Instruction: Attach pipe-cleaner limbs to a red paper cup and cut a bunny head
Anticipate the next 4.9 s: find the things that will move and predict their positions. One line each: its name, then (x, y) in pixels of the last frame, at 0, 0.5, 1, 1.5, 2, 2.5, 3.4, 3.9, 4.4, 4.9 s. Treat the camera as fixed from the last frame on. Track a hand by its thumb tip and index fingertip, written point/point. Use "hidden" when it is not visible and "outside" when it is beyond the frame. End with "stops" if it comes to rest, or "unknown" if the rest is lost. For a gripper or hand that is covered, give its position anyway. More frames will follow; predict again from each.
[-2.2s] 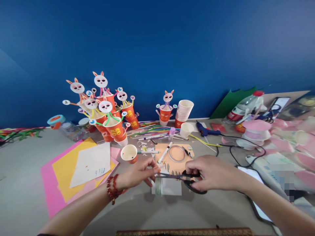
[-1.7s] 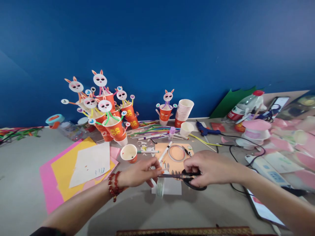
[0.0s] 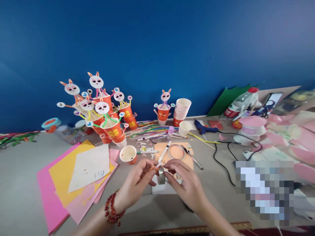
roll of clear tape: (160, 176) (160, 176) (160, 175) (163, 174) (163, 170) (166, 166) (202, 151) stops
bundle of orange and white straws: (154, 170) (156, 170) (155, 170) (154, 174) (152, 178) (156, 182) (154, 191) (156, 196) (157, 189) (156, 188)
left hand: (155, 168)/(157, 170) (155, 170)/(156, 173) (155, 169)/(156, 172) (155, 175)/(157, 176) (154, 181)/(157, 180) (155, 181)/(160, 181) (159, 170)/(158, 173) (160, 171)/(166, 179) (157, 167)/(157, 170) (158, 168)/(157, 170)
right hand: (167, 172)/(164, 170) (165, 170)/(164, 170) (164, 168)/(163, 171) (164, 167)/(167, 168) (165, 170)/(167, 174) (169, 172)/(170, 172) (175, 161)/(172, 161) (165, 171)/(160, 173) (162, 163)/(163, 168) (160, 163)/(162, 167)

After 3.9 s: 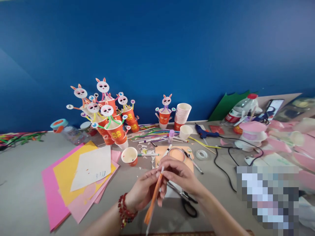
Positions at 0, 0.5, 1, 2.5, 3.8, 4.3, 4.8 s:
bundle of orange and white straws: (155, 195) (157, 188) (156, 187) (154, 184) (158, 179) (160, 174) (155, 164)
left hand: (160, 171)/(165, 180) (157, 167)/(157, 170) (157, 168)/(157, 171) (158, 167)/(158, 167) (161, 174)/(159, 178) (162, 178)/(159, 180) (158, 168)/(157, 170)
right hand: (164, 171)/(160, 174) (161, 164)/(163, 168) (159, 164)/(162, 168) (158, 163)/(162, 167) (159, 162)/(163, 165) (161, 158)/(165, 162) (170, 170)/(173, 177)

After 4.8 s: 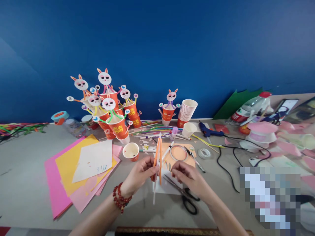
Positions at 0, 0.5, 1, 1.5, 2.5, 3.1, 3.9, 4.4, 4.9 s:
black-handled scissors: (183, 193) (183, 191) (186, 192) (184, 197) (171, 172) (175, 175) (184, 191) (179, 190) (179, 190)
bundle of orange and white straws: (157, 161) (155, 155) (154, 154) (156, 155) (148, 146) (146, 146) (155, 149) (160, 153) (161, 154)
left hand: (161, 166)/(159, 167) (157, 159)/(155, 162) (156, 157)/(155, 160) (158, 158)/(156, 162) (151, 154)/(152, 154) (155, 157)/(156, 159) (159, 159)/(160, 163) (164, 165)/(164, 169) (166, 166)/(164, 171)
right hand: (172, 169)/(175, 175) (192, 201)/(190, 197) (194, 198)/(195, 199) (190, 212)/(194, 200) (159, 181)/(169, 175) (160, 183)/(168, 178) (185, 209)/(194, 194) (182, 207)/(188, 192) (181, 207)/(188, 193)

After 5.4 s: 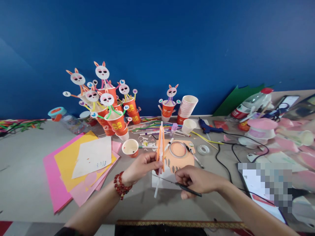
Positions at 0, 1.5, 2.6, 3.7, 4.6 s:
black-handled scissors: (178, 185) (177, 184) (174, 179) stops
bundle of orange and white straws: (161, 150) (161, 151) (157, 152) (155, 149) (159, 161)
left hand: (165, 162)/(163, 167) (166, 161)/(163, 167) (162, 161)/(159, 165) (160, 159)/(159, 162) (163, 175)/(162, 178)
right hand: (182, 201)/(187, 187) (181, 202)/(185, 186) (175, 192)/(182, 177) (175, 188)/(179, 181) (179, 189)/(175, 174)

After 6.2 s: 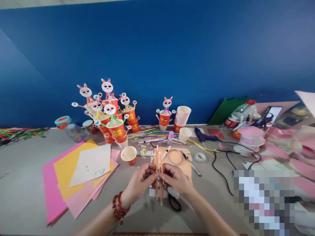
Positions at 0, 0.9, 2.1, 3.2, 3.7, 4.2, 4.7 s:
bundle of orange and white straws: (159, 174) (158, 177) (156, 179) (166, 169) (167, 170) (169, 167) (164, 163)
red paper cup with punched holes: (129, 155) (129, 155) (129, 155) (130, 154) (128, 157) (127, 161) (155, 177)
left hand: (159, 173)/(158, 172) (158, 168)/(159, 170) (157, 172)/(156, 172) (125, 155)/(123, 145) (129, 168)/(146, 160) (130, 167)/(120, 149) (157, 189)/(157, 165)
right hand: (159, 173)/(163, 178) (157, 176)/(161, 179) (153, 177)/(156, 176) (164, 170)/(165, 168) (166, 170)/(166, 169) (168, 166)/(167, 167) (163, 165)/(162, 168)

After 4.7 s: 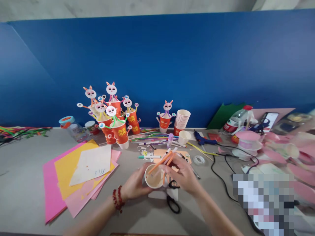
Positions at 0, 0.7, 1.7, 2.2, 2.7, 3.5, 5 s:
bundle of orange and white straws: (163, 162) (155, 172) (158, 176) (164, 177) (163, 176) (158, 174) (153, 173)
red paper cup with punched holes: (154, 176) (152, 180) (150, 179) (150, 178) (151, 179) (154, 178) (149, 181)
left hand: (156, 189)/(156, 165) (155, 194)/(155, 169) (153, 192)/(152, 167) (152, 191)/(152, 167) (153, 191)/(153, 168) (155, 191)/(155, 168) (145, 177)/(152, 163)
right hand: (163, 164)/(161, 167) (154, 174)/(155, 179) (154, 175)/(152, 179) (158, 175)/(157, 178) (156, 175)/(154, 177) (158, 174)/(157, 178) (152, 177)/(153, 182)

